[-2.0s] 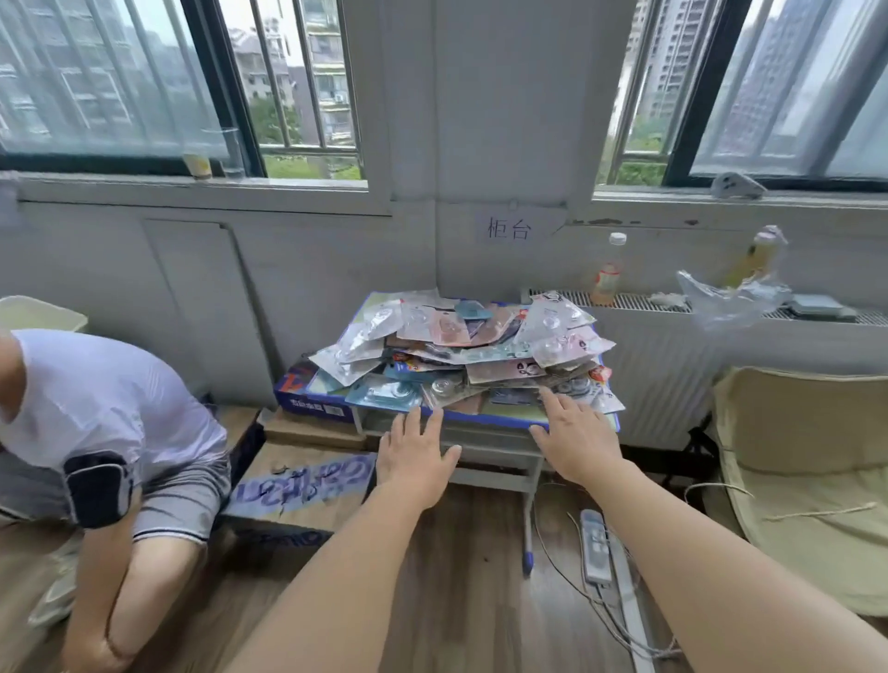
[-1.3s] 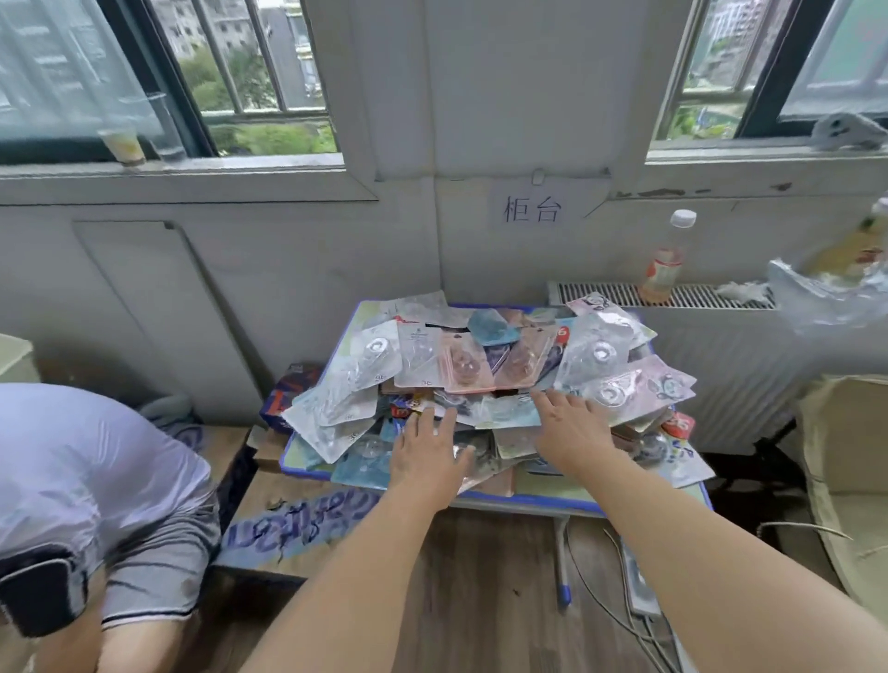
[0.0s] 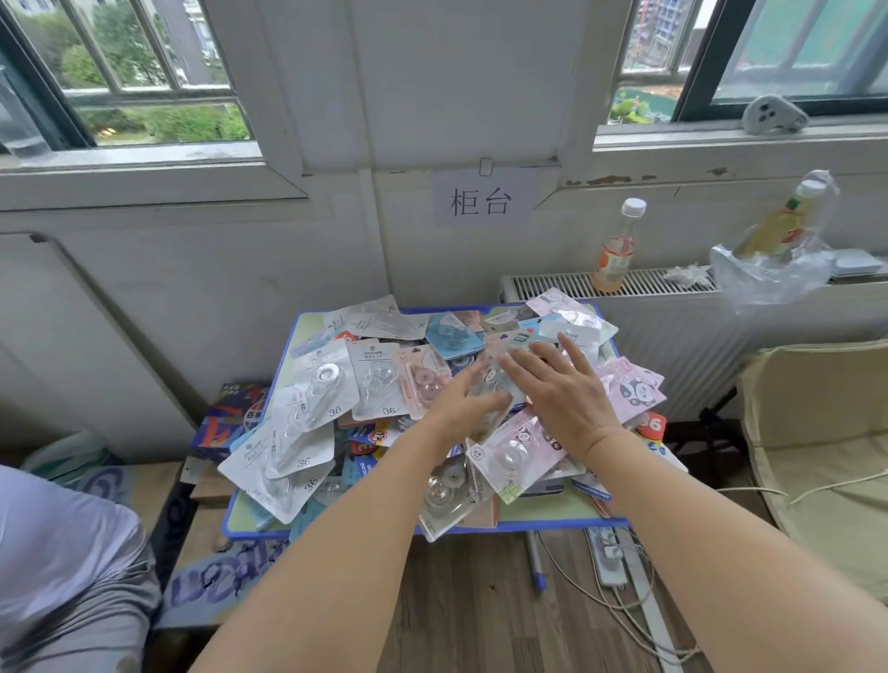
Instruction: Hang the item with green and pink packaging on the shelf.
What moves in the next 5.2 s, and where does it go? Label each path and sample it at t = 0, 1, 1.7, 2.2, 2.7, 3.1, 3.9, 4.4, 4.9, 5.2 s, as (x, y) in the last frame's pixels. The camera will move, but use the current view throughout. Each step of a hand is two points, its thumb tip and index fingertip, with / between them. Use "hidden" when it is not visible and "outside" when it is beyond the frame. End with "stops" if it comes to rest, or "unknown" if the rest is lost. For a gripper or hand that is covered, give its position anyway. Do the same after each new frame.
teal panda correction tape pack: (499, 372) (433, 410) (433, 427) (491, 446) (631, 547) outside hidden hidden hidden hidden
pink panda correction tape pack: (516, 452) (515, 442) (524, 471) (581, 490) outside outside hidden hidden hidden hidden
left hand: (511, 393)/(487, 358) (449, 426)/(430, 387) (457, 455)/(429, 408) (513, 481)/(490, 418) (629, 604)/(645, 521) outside unknown
right hand: (554, 411)/(517, 368) (489, 447)/(544, 425) (502, 493)/(538, 460) (559, 519)/(590, 473) outside/(818, 660) outside unknown

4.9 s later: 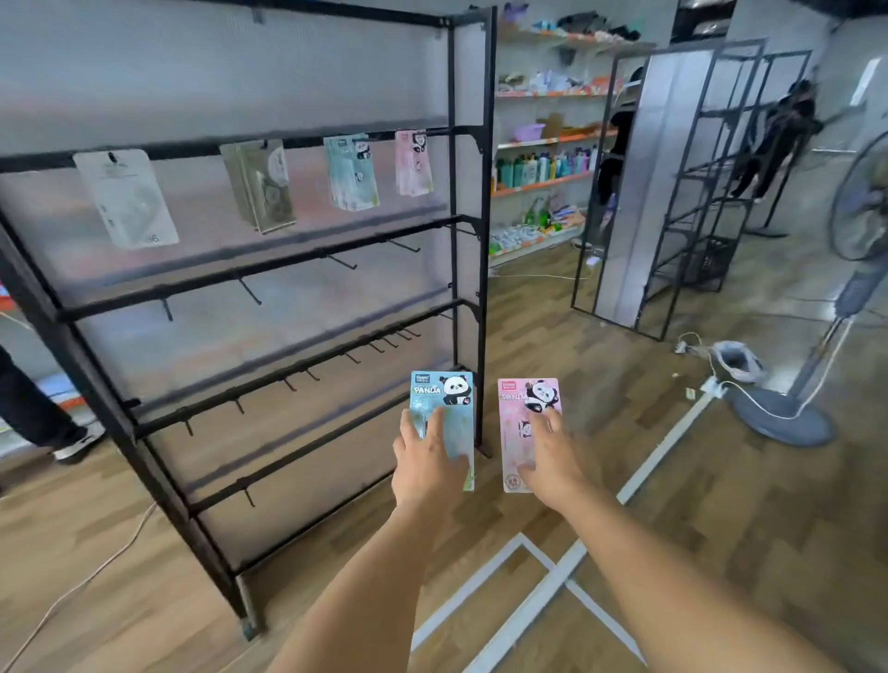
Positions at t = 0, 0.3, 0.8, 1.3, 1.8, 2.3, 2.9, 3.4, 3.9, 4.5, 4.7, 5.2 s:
teal panda correction tape pack: (443, 426) (486, 365) (468, 280) (444, 220) (433, 193) (425, 191) (423, 184) (402, 157) (393, 160) (379, 161) (371, 161) (361, 164)
pink panda correction tape pack: (530, 433) (556, 370) (524, 288) (486, 209) (461, 159) (454, 163) (449, 163) (436, 157) stops
left hand: (457, 453)/(436, 402) (498, 388)/(479, 349) (480, 297)/(462, 269) (456, 239)/(440, 212) (445, 211)/(426, 185) (437, 207)/(416, 182) (435, 203)/(415, 177) (416, 182)/(391, 150) (409, 184)/(379, 156) (393, 194)/(365, 157) (384, 192)/(359, 155) (375, 193)/(350, 157)
right hand: (519, 457)/(529, 404) (547, 388)/(553, 346) (521, 299)/(522, 267) (492, 223)/(490, 191) (469, 168)/(470, 135) (465, 171)/(464, 141) (454, 172)/(453, 143) (409, 165)/(403, 138) (398, 168)/(393, 147) (382, 173)/(379, 151) (374, 172)/(372, 153) (422, 174)/(425, 159)

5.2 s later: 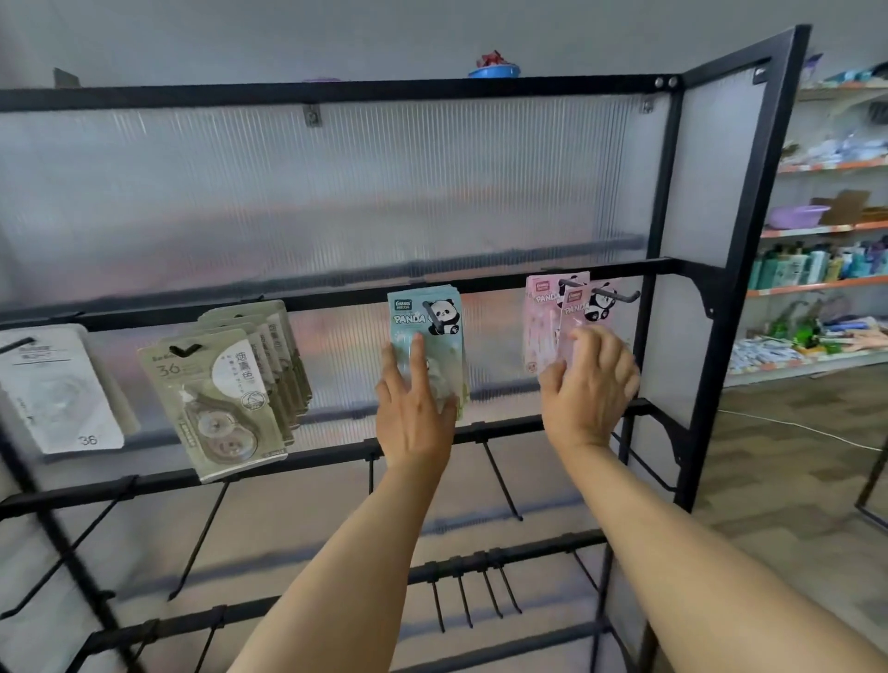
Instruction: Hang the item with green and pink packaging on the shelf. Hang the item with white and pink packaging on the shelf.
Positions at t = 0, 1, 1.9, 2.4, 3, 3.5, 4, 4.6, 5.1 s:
left hand: (453, 393)/(414, 330) (537, 416)/(516, 366) outside unknown
right hand: (555, 369)/(569, 341) (539, 338)/(585, 287) outside/(398, 573) unknown

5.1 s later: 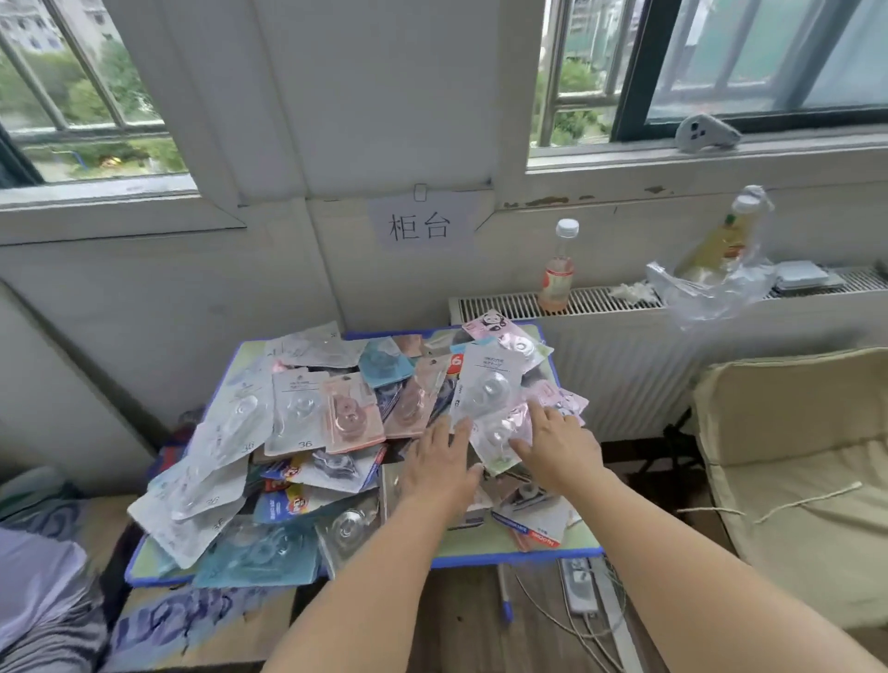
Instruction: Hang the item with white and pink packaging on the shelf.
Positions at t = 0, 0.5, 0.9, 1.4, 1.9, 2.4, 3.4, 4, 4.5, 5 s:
white correction tape pack: (487, 384) (490, 386) (481, 385) (486, 397) (491, 402) (514, 401) outside hidden hidden hidden
pink panda correction tape pack: (512, 429) (528, 419) (529, 414) (538, 413) (557, 419) (601, 424) outside hidden hidden hidden
left hand: (477, 457)/(464, 411) (468, 419)/(488, 375) (493, 396)/(499, 364) (489, 401)/(501, 375) (501, 405)/(505, 375) (529, 406)/(532, 371) outside unknown
right hand: (509, 432)/(532, 395) (483, 418)/(539, 394) (483, 420)/(533, 394) (512, 426)/(545, 395) (532, 433)/(560, 401) (573, 436)/(607, 410) outside unknown

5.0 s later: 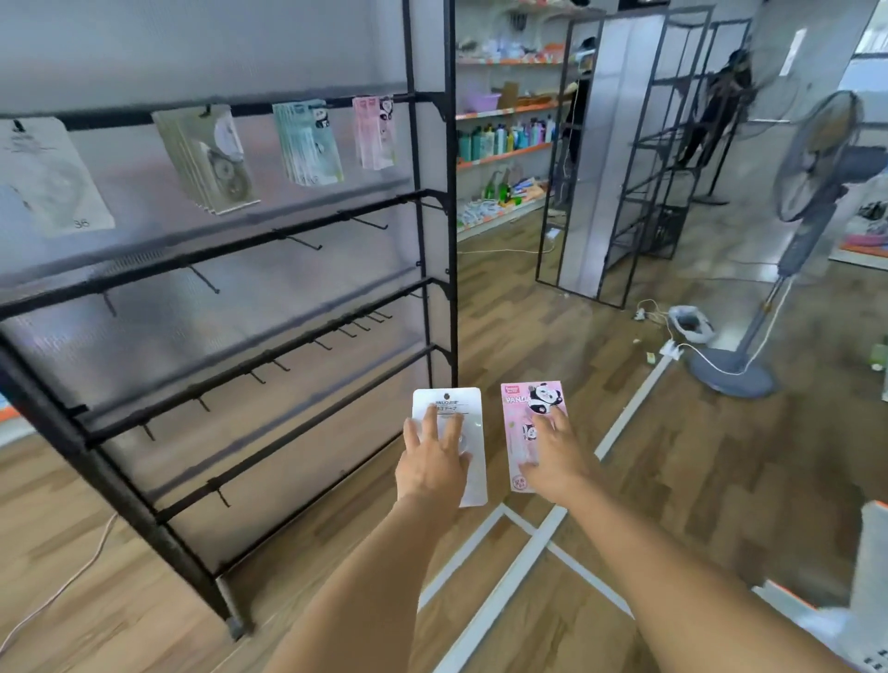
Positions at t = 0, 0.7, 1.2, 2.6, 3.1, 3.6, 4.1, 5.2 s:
white correction tape pack: (450, 443) (462, 286) (420, 212) (393, 171) (371, 199) (284, 214) (184, 213) (51, 166)
pink panda correction tape pack: (534, 434) (507, 289) (462, 206) (394, 152) (387, 140) stops
left hand: (464, 445)/(457, 407) (471, 287)/(460, 265) (429, 213)/(417, 192) (400, 174)/(386, 152) (379, 202)/(360, 181) (293, 237)/(275, 197) (204, 233)/(168, 185) (82, 181)/(25, 132)
right hand: (523, 457)/(531, 405) (507, 290)/(510, 255) (466, 202)/(465, 167) (416, 146)/(413, 110) (389, 188)/(381, 165) (291, 214)/(283, 189) (185, 202)/(182, 175) (50, 154)/(60, 126)

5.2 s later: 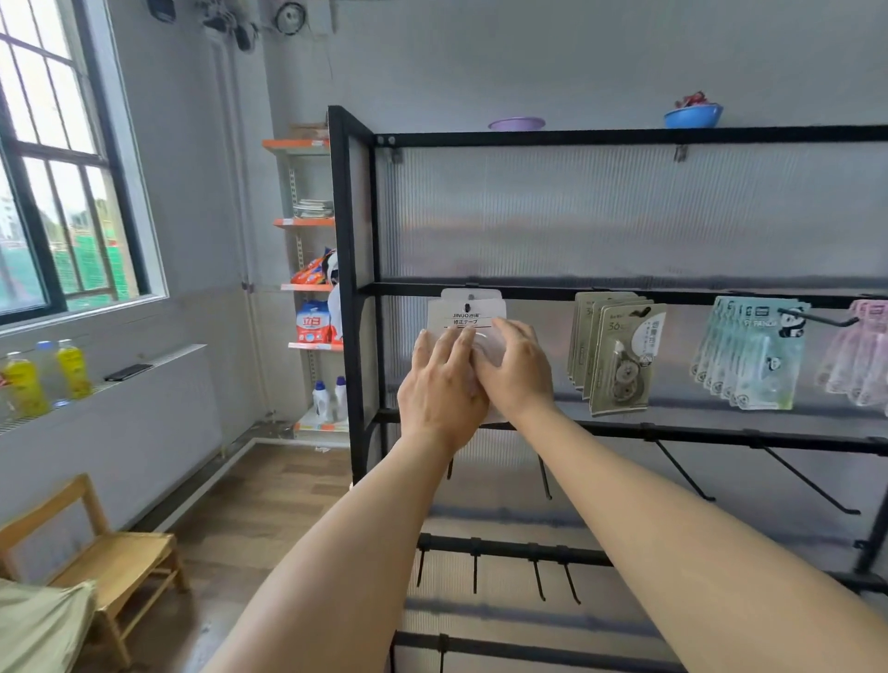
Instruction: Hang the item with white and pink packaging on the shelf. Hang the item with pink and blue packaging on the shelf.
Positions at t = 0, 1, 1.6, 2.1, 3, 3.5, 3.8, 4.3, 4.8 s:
white correction tape pack: (468, 354) (469, 327) (473, 334) (473, 334) hidden hidden hidden hidden hidden
left hand: (484, 371)/(466, 319) (479, 353)/(470, 309) (452, 428)/(432, 384) (317, 661)/(272, 602) unknown
right hand: (473, 341)/(495, 313) (474, 336)/(490, 301) (471, 414)/(480, 367) (360, 627)/(359, 554) unknown

